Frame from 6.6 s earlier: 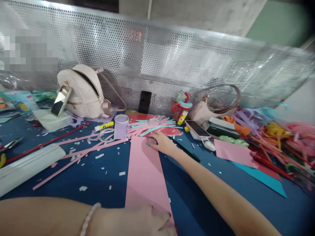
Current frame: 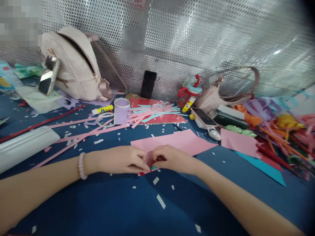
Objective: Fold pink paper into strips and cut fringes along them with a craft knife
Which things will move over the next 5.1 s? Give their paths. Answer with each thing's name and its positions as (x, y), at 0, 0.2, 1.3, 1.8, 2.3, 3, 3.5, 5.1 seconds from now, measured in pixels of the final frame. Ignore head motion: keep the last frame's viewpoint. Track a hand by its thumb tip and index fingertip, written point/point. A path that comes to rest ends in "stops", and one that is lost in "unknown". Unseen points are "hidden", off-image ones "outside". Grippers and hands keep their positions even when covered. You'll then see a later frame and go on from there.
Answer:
long pink paper sheet: (167, 144) (168, 144) (168, 145) (167, 145) (167, 145) (168, 144) (167, 144) (161, 152)
left hand: (143, 171)/(149, 174) (142, 171)/(147, 173) (141, 206)/(142, 178) (141, 206)/(142, 176) (128, 205)/(139, 179) (126, 185)/(125, 189) (122, 184)/(132, 182) (134, 179)/(131, 182)
right hand: (156, 165)/(155, 169) (155, 165)/(153, 168) (148, 167)/(158, 163) (148, 167)/(160, 164) (149, 167)/(160, 164) (146, 170)/(157, 167) (145, 170)/(156, 167) (181, 160)/(189, 159)

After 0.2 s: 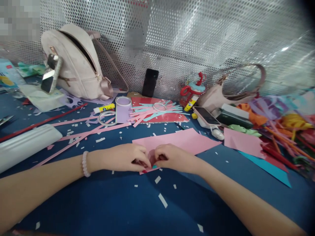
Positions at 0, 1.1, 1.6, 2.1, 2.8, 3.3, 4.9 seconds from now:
long pink paper sheet: (170, 143) (169, 144) (169, 144) (169, 144) (170, 143) (169, 143) (163, 151)
left hand: (144, 169)/(149, 172) (142, 204)/(144, 177) (143, 204)/(144, 175) (130, 204)/(141, 177) (128, 184)/(127, 187) (124, 183)/(134, 181) (136, 178)/(133, 181)
right hand: (157, 164)/(154, 167) (149, 166)/(160, 162) (149, 166)/(162, 163) (151, 166)/(162, 163) (147, 168)/(159, 166) (147, 169)/(157, 166) (183, 159)/(191, 159)

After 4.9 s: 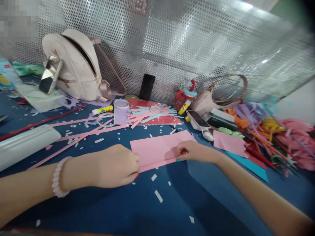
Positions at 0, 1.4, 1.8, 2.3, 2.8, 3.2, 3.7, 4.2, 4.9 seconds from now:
long pink paper sheet: (160, 150) (150, 153) (151, 154) (150, 169) (149, 170) (149, 165) (143, 166) (140, 154) (139, 154)
green craft knife: (173, 130) (173, 130) (173, 130) (173, 130) (179, 133) (183, 135) (202, 197) (194, 210) (189, 198)
left hand: (135, 175)/(132, 177) (139, 170)/(135, 172) (138, 171)/(136, 175) (143, 169)/(156, 168) (144, 186)/(157, 163) (150, 179)/(154, 152) (144, 181)/(146, 149) (159, 205)/(171, 174) (167, 195)/(182, 183)
right hand: (178, 158)/(185, 157) (194, 162)/(201, 162) (191, 154)/(189, 153) (164, 120)/(157, 119) (172, 131)/(169, 125) (187, 139)/(181, 131) (212, 204)/(194, 192) (213, 226)/(192, 208) (207, 213)/(188, 197)

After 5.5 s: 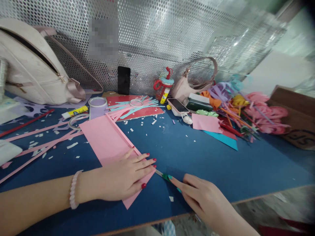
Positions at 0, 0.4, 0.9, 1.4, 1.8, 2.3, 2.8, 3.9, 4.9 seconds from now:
long pink paper sheet: (114, 152) (113, 150) (112, 150) (112, 150) (112, 150) (114, 150) (118, 153) (122, 160) (124, 163)
green craft knife: (168, 179) (166, 177) (165, 172) (162, 169) (160, 165) (159, 162) (168, 168) (180, 169) (167, 180)
left hand: (144, 185)/(158, 169) (140, 191)/(151, 166) (137, 195)/(152, 170) (136, 194)/(151, 171) (136, 195)/(152, 170) (138, 193)/(155, 171) (136, 165)/(143, 165) (114, 133)/(116, 140) (121, 177)/(136, 149)
right hand: (183, 187)/(168, 179) (180, 183)/(166, 177) (179, 176)/(165, 171) (176, 172)/(163, 169) (173, 167)/(161, 165) (172, 163)/(160, 162) (177, 166)/(166, 165) (187, 170)/(176, 167) (178, 181)/(166, 178)

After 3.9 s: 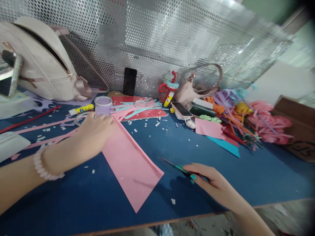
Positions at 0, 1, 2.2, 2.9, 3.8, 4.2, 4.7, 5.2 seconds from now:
long pink paper sheet: (127, 159) (129, 162) (124, 169) (121, 169) stops
green craft knife: (185, 172) (171, 183) (162, 190) (160, 188) (158, 182) (155, 176) (154, 173) (149, 163)
left hand: (121, 132)/(122, 139) (125, 176)/(141, 149) (133, 196)/(150, 177) (130, 216)/(149, 187) (125, 219)/(149, 188) (126, 220)/(149, 188) (125, 207)/(143, 173) (123, 207)/(143, 172)
right hand: (191, 174)/(179, 170) (182, 184)/(169, 180) (178, 197)/(163, 192) (176, 196)/(161, 191) (173, 192)/(159, 185) (170, 182)/(157, 178) (167, 179)/(156, 176) (161, 167)/(151, 166)

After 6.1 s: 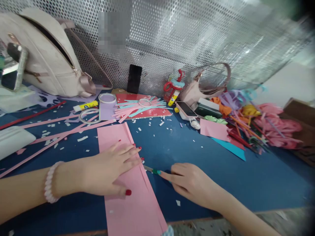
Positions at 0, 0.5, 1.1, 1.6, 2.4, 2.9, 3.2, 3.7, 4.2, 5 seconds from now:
green craft knife: (157, 172) (154, 165) (148, 153) (148, 152) (142, 140) (141, 139) (141, 138) (136, 129) (147, 126) (152, 129)
narrow pink paper strip: hidden hidden hidden hidden hidden hidden hidden hidden (151, 176) (159, 156)
left hand: (130, 194)/(143, 161) (125, 207)/(144, 168) (128, 200)/(144, 169) (122, 169)/(136, 149) (120, 170)/(134, 149) (122, 149)/(130, 134) (121, 151)/(131, 136) (122, 151)/(131, 137) (126, 140)/(130, 138) (122, 140)/(120, 142)
right hand: (171, 179)/(159, 176) (167, 170)/(155, 166) (160, 156)/(149, 155) (160, 157)/(149, 155) (152, 144)/(143, 141) (152, 143)/(143, 141) (151, 142)/(142, 139) (143, 133)/(136, 129) (153, 129)/(146, 124) (146, 148)/(145, 149)

